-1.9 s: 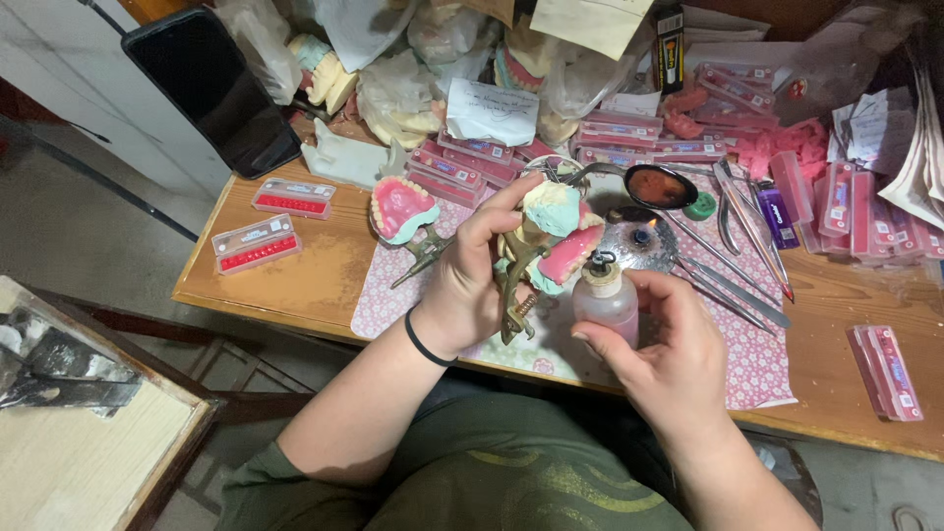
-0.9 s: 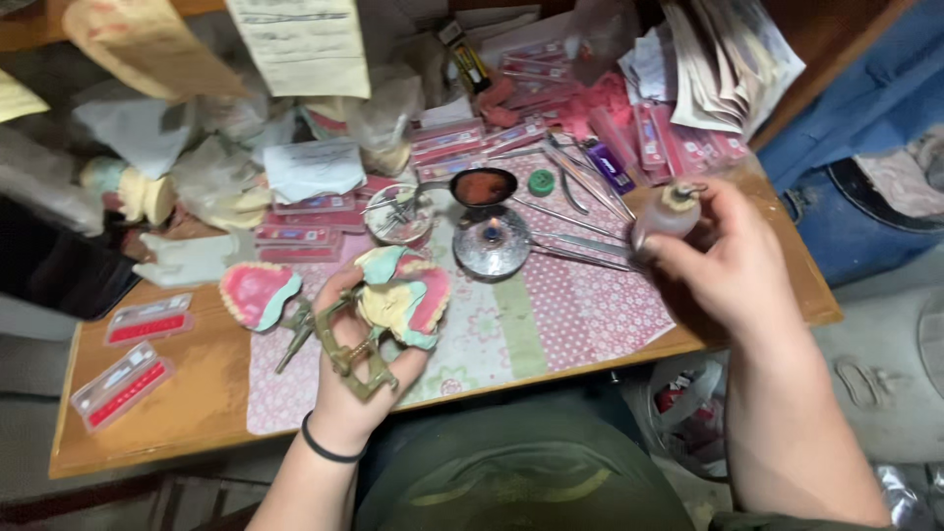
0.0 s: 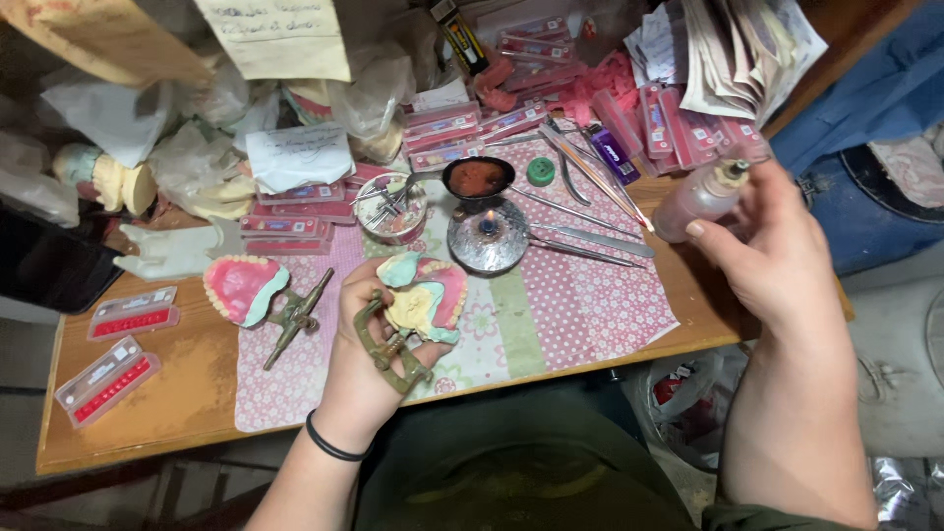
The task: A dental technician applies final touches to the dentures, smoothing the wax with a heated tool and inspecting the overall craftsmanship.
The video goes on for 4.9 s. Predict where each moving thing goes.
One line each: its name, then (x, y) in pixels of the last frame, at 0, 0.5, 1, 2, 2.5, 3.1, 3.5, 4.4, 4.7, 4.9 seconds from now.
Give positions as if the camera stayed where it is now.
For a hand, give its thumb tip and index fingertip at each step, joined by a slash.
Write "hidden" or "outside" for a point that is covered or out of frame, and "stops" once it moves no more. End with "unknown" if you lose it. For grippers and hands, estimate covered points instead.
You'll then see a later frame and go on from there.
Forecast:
wax denture cast on brass articulator half with spring: (410, 313) (416, 313) (417, 312) (428, 309) stops
long double-ended metal wax spatula: (575, 215) (572, 213) (575, 241) (583, 309) (579, 307) (582, 301) (585, 293) (580, 308) stops
left hand: (449, 355)/(393, 298) (449, 354)/(396, 311) (443, 350)/(400, 311) stops
right hand: (690, 236)/(731, 156) (611, 232)/(612, 226) (595, 250)/(595, 254) (509, 306)/(529, 302) (501, 311)/(521, 305) (507, 304)/(531, 300) (512, 297)/(534, 293) (499, 317)/(523, 313) stops

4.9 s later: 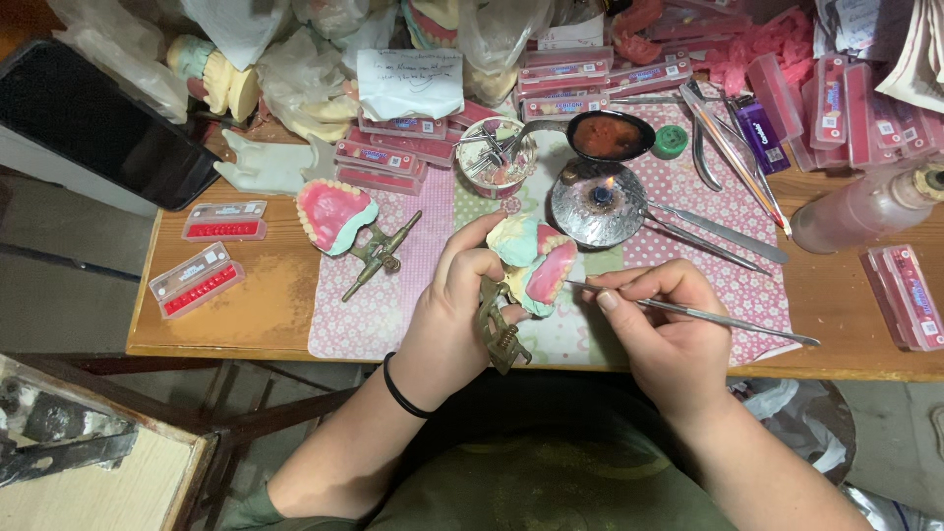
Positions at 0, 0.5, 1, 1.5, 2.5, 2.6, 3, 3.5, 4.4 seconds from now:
long double-ended metal wax spatula: (692, 313) (686, 320) (684, 320) (683, 330) (802, 94) (801, 94) (813, 115) (704, 283) (671, 286)
left hand: (527, 315)/(497, 284) (528, 317)/(498, 287) (531, 318)/(498, 288) (530, 320)/(498, 288) (530, 334)/(476, 248) (527, 333)/(480, 246) (502, 306)/(488, 227) (506, 273)/(517, 228) (497, 269)/(518, 228)
right hand: (596, 302)/(626, 303) (592, 308)/(620, 309) (584, 318)/(614, 317) (585, 323)/(613, 329) (703, 131)/(729, 119) (700, 127)/(730, 121) (737, 136)/(771, 121) (617, 294)/(641, 282) (584, 299)/(610, 287)

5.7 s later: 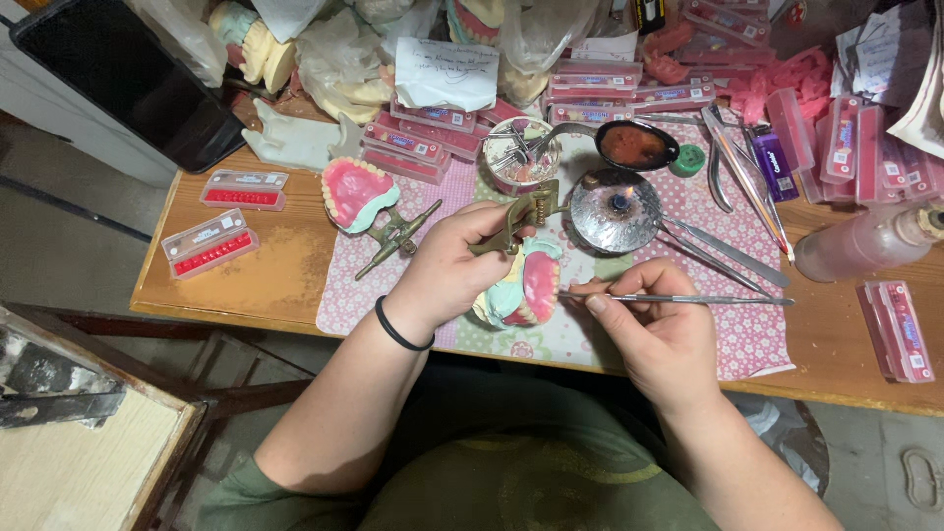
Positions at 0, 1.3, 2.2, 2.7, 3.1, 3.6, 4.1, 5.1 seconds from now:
wax denture cast on brass articulator half with spring: (519, 268) (517, 270) (518, 271) (515, 276) (518, 275) (514, 264) (503, 256) (549, 224)
translucent pink squeeze-bottle torch: (866, 242) (866, 242) (866, 242) (866, 242) (866, 242) (866, 242) (866, 242) outside
long double-ended metal wax spatula: (676, 298) (673, 300) (675, 298) (810, 204) (824, 129) (770, 177) (728, 225) (710, 221)
left hand: (508, 263)/(534, 235) (504, 266)/(534, 228) (501, 270)/(532, 229) (497, 273)/(531, 243) (499, 274)/(530, 246) (508, 261)/(522, 202) (496, 245)/(500, 186) (545, 214)/(561, 165)
right hand: (587, 309)/(613, 298) (578, 315)/(604, 307) (584, 315)/(611, 304) (729, 195)/(762, 183) (717, 147)/(750, 144) (784, 190)/(804, 175) (773, 244)/(769, 229) (842, 255)/outside

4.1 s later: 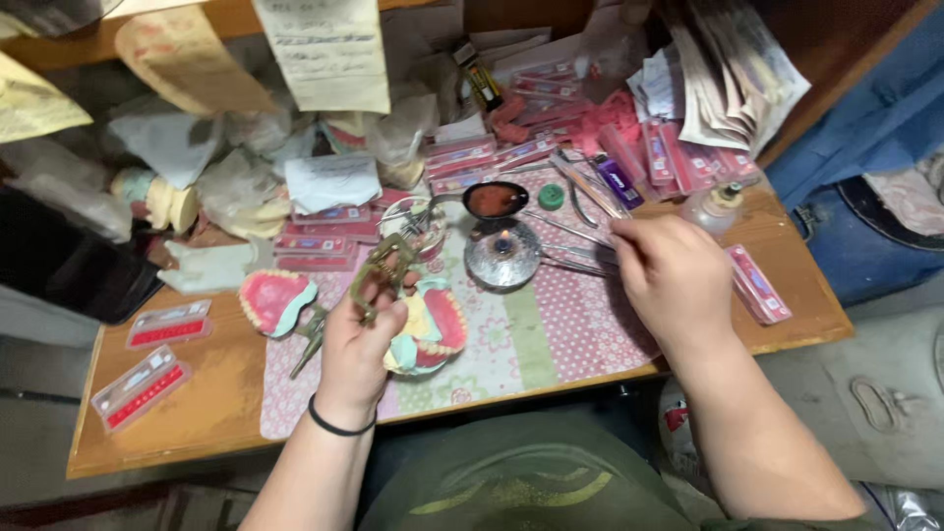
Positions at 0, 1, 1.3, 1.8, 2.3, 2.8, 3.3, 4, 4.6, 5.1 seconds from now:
wax denture cast on brass articulator half with spring: (413, 314) (437, 277) (441, 264) (440, 273) (442, 279) (441, 285) (401, 291) (421, 298) (419, 302) (413, 301)
translucent pink squeeze-bottle torch: (712, 211) (707, 223) (682, 239) (533, 338) (527, 336) (533, 317) (542, 321) (517, 320) (512, 322) (508, 337)
left hand: (403, 307)/(396, 257) (430, 270)/(432, 228) (434, 252)/(440, 223) (445, 266)/(441, 227) (441, 267)/(443, 230) (438, 270)/(438, 228) (442, 354)/(381, 257) (474, 382)/(396, 299) (467, 374)/(394, 304) (468, 381)/(387, 306)
right hand: (621, 243)/(612, 233) (675, 238)/(744, 215) (645, 262)/(711, 229) (500, 372)/(543, 309) (500, 365)/(540, 305) (507, 345)/(548, 287) (520, 364)/(562, 293) (495, 358)/(534, 288) (494, 356)/(531, 292) (490, 374)/(530, 300)

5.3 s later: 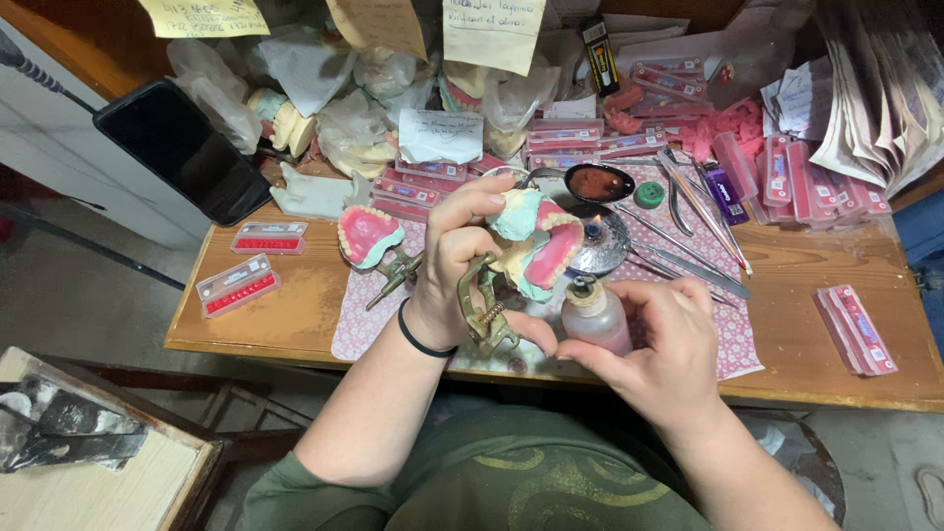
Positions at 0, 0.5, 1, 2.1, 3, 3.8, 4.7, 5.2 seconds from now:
wax denture cast on brass articulator half with spring: (521, 260) (505, 271) (456, 289) (423, 291) (402, 286) (483, 284) (491, 281) (491, 284)
translucent pink squeeze-bottle torch: (594, 319) (753, 262) (802, 248) stops
slim metal wax carver: (667, 273) (667, 273) (667, 273) (667, 273) (667, 273) (658, 267) (572, 324) (557, 317)
left hand: (558, 344)/(496, 256) (540, 363)/(471, 269) (472, 381)/(428, 259) (425, 345)/(406, 236) (420, 383)/(389, 297) (504, 350)/(460, 277) (512, 329)/(477, 279) (489, 291)/(478, 281)
right hand: (560, 350)/(612, 293) (719, 284)/(782, 243) (791, 262)/(820, 224) (548, 329)/(554, 308) (551, 328)/(556, 310) (689, 294)/(693, 291) (574, 333)/(557, 322) (562, 324)/(545, 317)

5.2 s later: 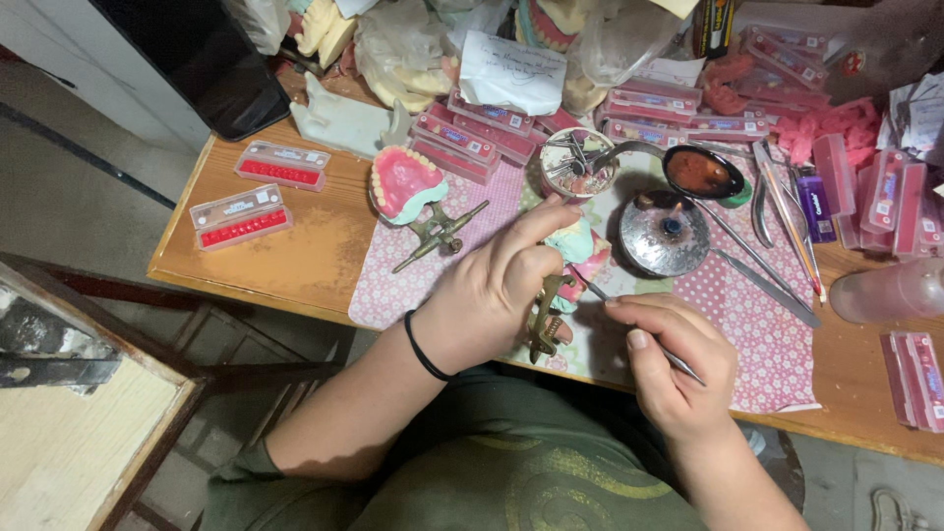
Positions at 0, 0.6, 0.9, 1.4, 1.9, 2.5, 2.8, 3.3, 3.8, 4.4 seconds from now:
slim metal wax carver: (643, 332) (641, 327) (645, 332) (652, 321) (650, 322) (646, 331) (798, 282) (795, 268) (870, 247) (874, 252)
left hand: (559, 284)/(552, 272) (553, 280)/(551, 273) (550, 284)/(552, 274) (583, 335)/(548, 274) (583, 339)/(552, 272) (584, 337)/(550, 271) (580, 341)/(548, 267) (552, 323)/(551, 266) (529, 312)/(549, 267) (509, 316)/(545, 273)
right hand: (639, 336)/(613, 321) (639, 333)/(612, 320) (641, 339)/(611, 330) (652, 326)/(625, 316) (649, 327)/(623, 317) (647, 339)/(616, 330) (820, 279)/(777, 272) (814, 258)/(760, 253) (893, 240)/(830, 228) (877, 245)/(842, 239)

